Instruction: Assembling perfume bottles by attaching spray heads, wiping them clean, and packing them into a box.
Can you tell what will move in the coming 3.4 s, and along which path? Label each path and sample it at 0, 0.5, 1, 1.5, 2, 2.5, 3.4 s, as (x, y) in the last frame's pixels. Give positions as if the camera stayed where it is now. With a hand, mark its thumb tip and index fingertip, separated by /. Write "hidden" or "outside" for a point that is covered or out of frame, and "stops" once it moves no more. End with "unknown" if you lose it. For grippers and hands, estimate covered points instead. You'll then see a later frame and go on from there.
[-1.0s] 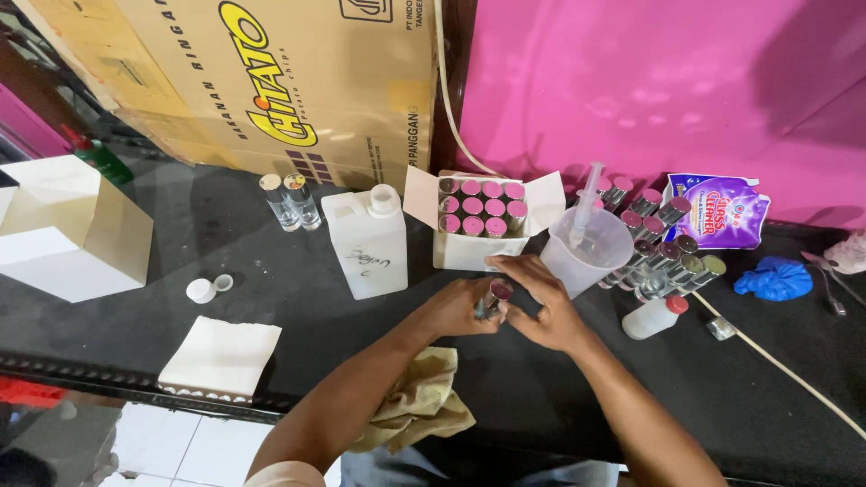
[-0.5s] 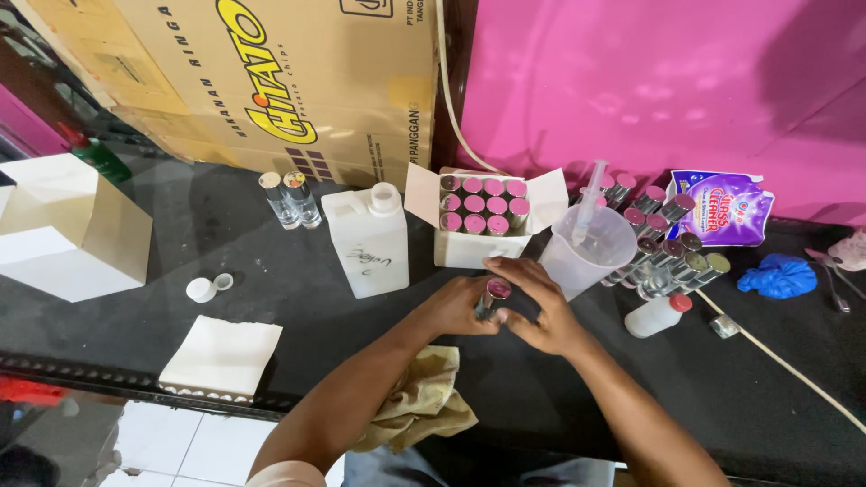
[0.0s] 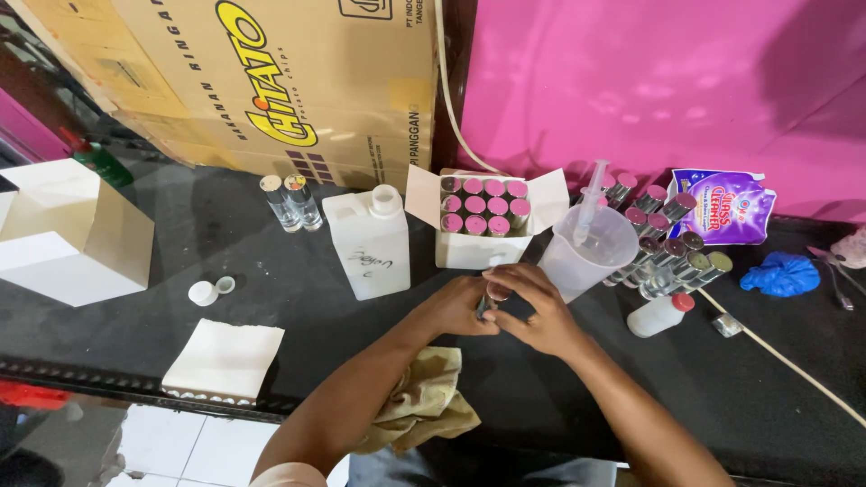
spray head with pink-topped silver cap and dip tube: (497, 291) (546, 276) (564, 300) (516, 298) (512, 299) (515, 301) (523, 301)
left hand: (503, 324)/(493, 306) (497, 326)/(491, 302) (496, 321)/(491, 300) (495, 321)/(489, 300) (495, 313)/(487, 293) (504, 311)/(492, 280) (518, 260)/(526, 241)
right hand: (486, 312)/(487, 274) (541, 287)/(550, 257) (551, 313)/(564, 285) (516, 312)/(527, 301) (508, 312)/(519, 304) (517, 316)/(524, 290) (597, 175)/(588, 170)

